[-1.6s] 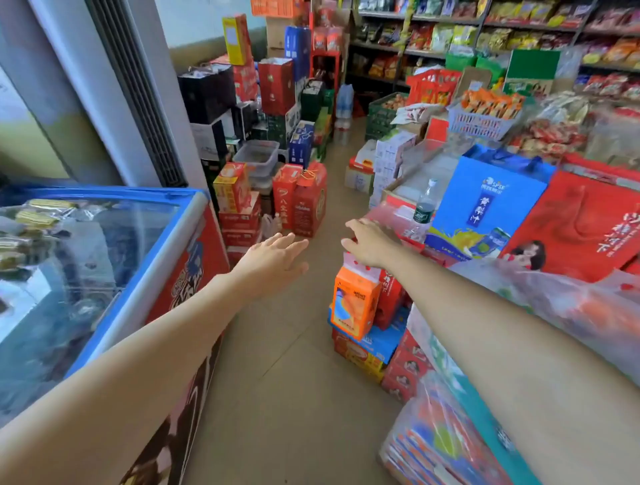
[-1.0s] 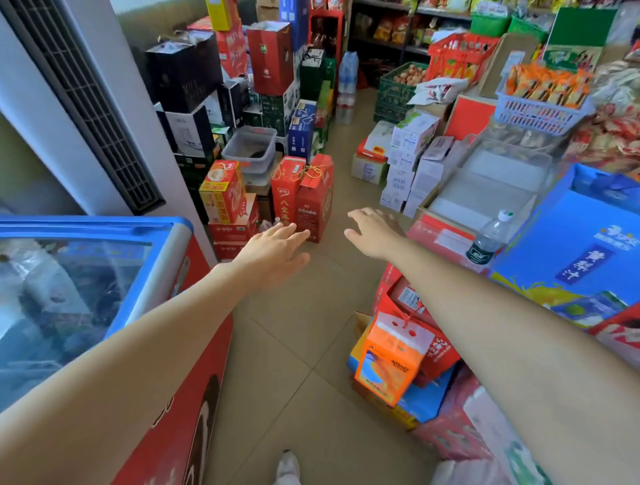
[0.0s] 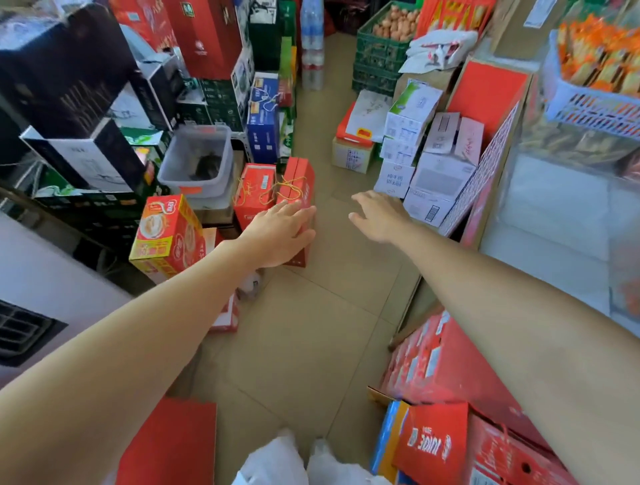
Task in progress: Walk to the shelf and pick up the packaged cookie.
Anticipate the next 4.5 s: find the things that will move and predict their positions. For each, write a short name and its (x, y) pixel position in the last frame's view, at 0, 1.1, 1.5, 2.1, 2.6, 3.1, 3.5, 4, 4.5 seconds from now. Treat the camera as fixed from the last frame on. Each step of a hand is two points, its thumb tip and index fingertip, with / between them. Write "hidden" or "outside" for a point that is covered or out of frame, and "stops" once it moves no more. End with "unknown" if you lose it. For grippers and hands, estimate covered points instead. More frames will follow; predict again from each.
left hand: (314, 228)/(313, 202) (366, 81)/(372, 73) (394, 52)/(399, 44) (432, 19)/(441, 14) outside (556, 36)/(580, 30) (571, 40)/(593, 38) stops
right hand: (352, 210)/(355, 194) (396, 90)/(402, 89) (418, 68)/(424, 66) (451, 29)/(457, 26) outside (584, 47)/(612, 42) (579, 70)/(602, 70) (585, 52)/(621, 45) (587, 52)/(611, 52)

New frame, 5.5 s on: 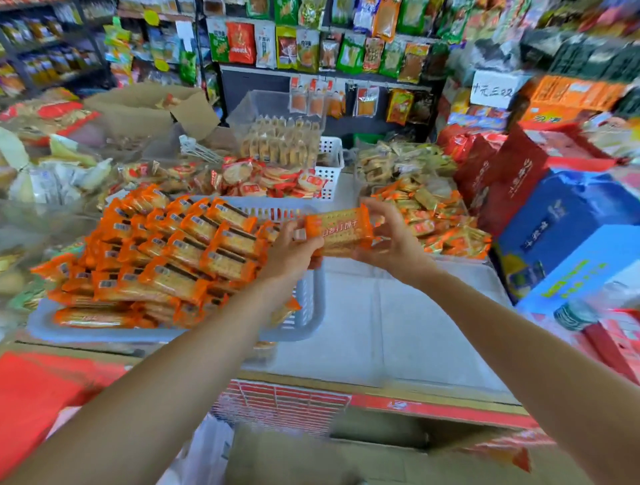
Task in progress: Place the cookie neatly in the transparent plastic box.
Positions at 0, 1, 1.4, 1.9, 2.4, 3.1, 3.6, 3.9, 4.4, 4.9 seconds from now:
orange-wrapped cracker packet: (338, 227) (408, 297) (395, 299) stops
orange-wrapped cracker packet: hidden hidden hidden hidden hidden hidden (169, 235) (102, 262) (136, 266) hidden
orange-wrapped cracker packet: hidden hidden hidden hidden hidden hidden hidden hidden (187, 211) (281, 256)
left hand: (322, 238)/(313, 226) (399, 301)/(387, 277) (399, 295)/(388, 273) (396, 296)/(392, 273) (282, 265)/(284, 257) (159, 291)/(166, 277) (138, 238)/(133, 231) (73, 262)/(61, 254) (111, 260)/(100, 249) (244, 256)/(236, 246)
right hand: (352, 253)/(360, 204) (415, 308)/(420, 291) (407, 310)/(410, 294) (422, 283)/(420, 278) (330, 228)/(326, 228) (216, 259)/(223, 229) (182, 255)/(193, 225) (160, 283)/(167, 252) (178, 215)/(195, 177) (290, 277)/(300, 240)

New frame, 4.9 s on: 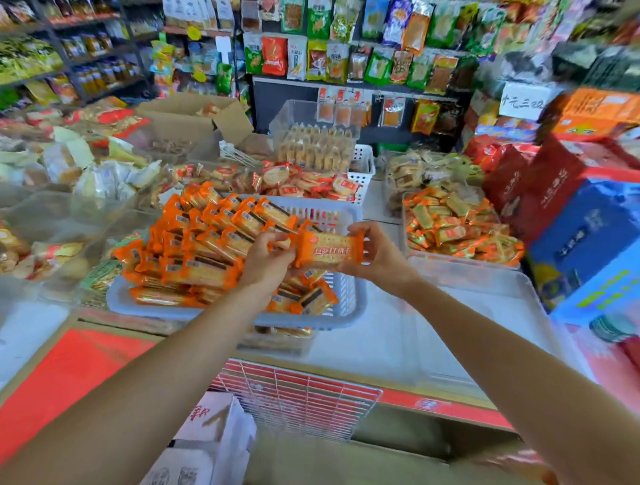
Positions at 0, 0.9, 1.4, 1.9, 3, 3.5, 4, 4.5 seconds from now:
orange-wrapped cracker packet: (330, 249) (479, 317) (431, 318) (425, 323) hidden hidden hidden hidden
orange-wrapped cracker packet: hidden hidden hidden hidden hidden hidden (189, 223) (151, 246)
left hand: (297, 248)/(289, 239) (442, 305)/(437, 286) (433, 313)/(421, 287) (431, 312)/(422, 287) (264, 292)/(261, 285) (168, 305)/(162, 284) (176, 254)/(166, 238) (122, 248)/(111, 236)
right hand: (338, 269)/(349, 235) (487, 332)/(488, 307) (440, 332)/(441, 309) (438, 340)/(433, 312) (295, 258)/(290, 258) (190, 282)/(185, 253) (200, 225)/(198, 204) (204, 224)/(206, 216)

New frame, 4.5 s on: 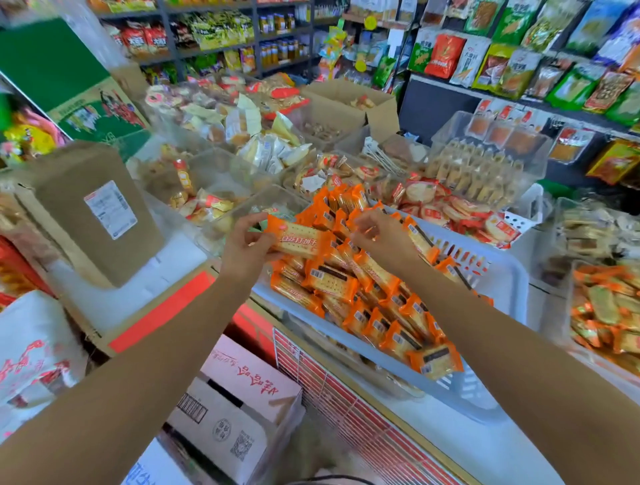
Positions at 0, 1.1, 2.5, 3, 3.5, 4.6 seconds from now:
orange-wrapped cracker packet: (298, 239) (309, 261) hidden hidden hidden hidden
orange-wrapped cracker packet: hidden (322, 243) (605, 467) (540, 461) (546, 465) hidden
left hand: (275, 233)/(269, 218) (283, 250)/(282, 235) (590, 463)/(572, 422) (578, 478)/(565, 429) (580, 474)/(565, 431) (287, 291)/(281, 264)
right hand: (350, 232)/(354, 224) (339, 256)/(347, 223) outside outside/(587, 472) outside/(584, 456) (350, 269)/(349, 260)

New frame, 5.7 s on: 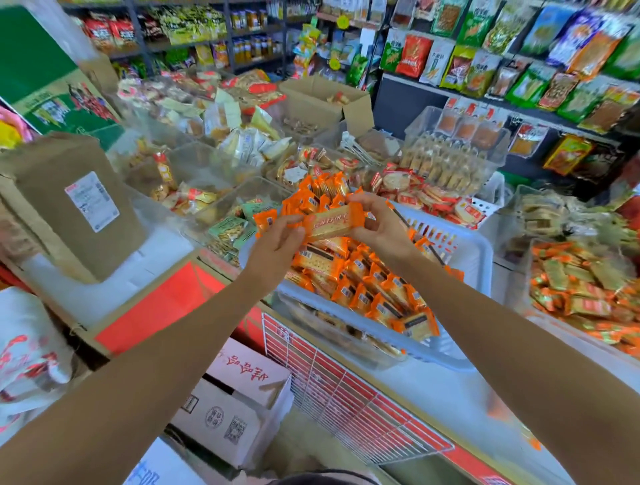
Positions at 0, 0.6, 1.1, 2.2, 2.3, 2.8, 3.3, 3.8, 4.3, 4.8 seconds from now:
orange-wrapped cracker packet: (332, 222) (249, 247) (257, 250) (289, 252) (312, 258) hidden hidden hidden hidden hidden
orange-wrapped cracker packet: hidden hidden hidden (351, 233) (367, 234) (518, 352) (619, 434) (558, 441) (529, 445) (522, 450)
left hand: (302, 230)/(302, 218) (231, 251)/(226, 228) (239, 255)/(237, 231) (274, 248)/(273, 228) (297, 253)/(294, 232) (461, 340)/(463, 308) (585, 414)/(575, 391) (537, 416)/(527, 386) stops
right hand: (347, 229)/(348, 202) (296, 264)/(292, 237) (307, 267)/(301, 253) (359, 239)/(364, 204) (379, 247)/(387, 212) (512, 373)/(531, 336) (613, 460)/(616, 411) (572, 467)/(565, 428) (543, 467)/(530, 425) (539, 458)/(534, 445)

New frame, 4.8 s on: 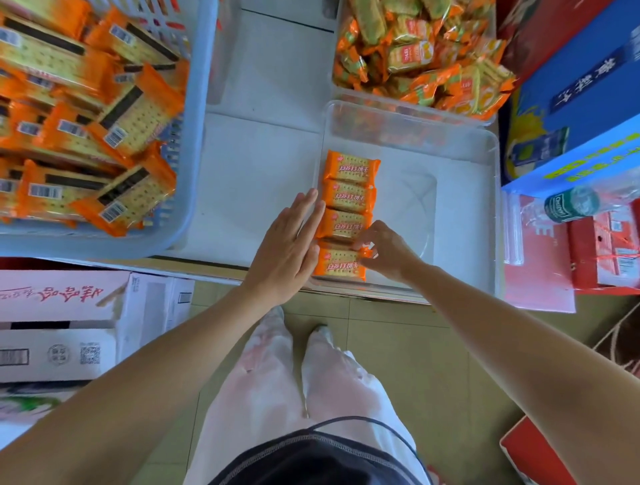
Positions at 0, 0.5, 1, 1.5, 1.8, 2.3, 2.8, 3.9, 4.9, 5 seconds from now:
orange-wrapped cracker packet: hidden hidden hidden hidden hidden hidden hidden outside (282, 175) (337, 193)
left hand: (321, 236)/(320, 202) (323, 236)/(320, 207) (133, 207)/(154, 185) outside outside outside outside outside (280, 214)/(245, 140) (328, 220)/(305, 150)
right hand: (359, 261)/(355, 251) (360, 241)/(362, 232) (211, 145)/(210, 147) outside outside outside outside outside (336, 176)/(327, 113) (383, 198)/(370, 155)

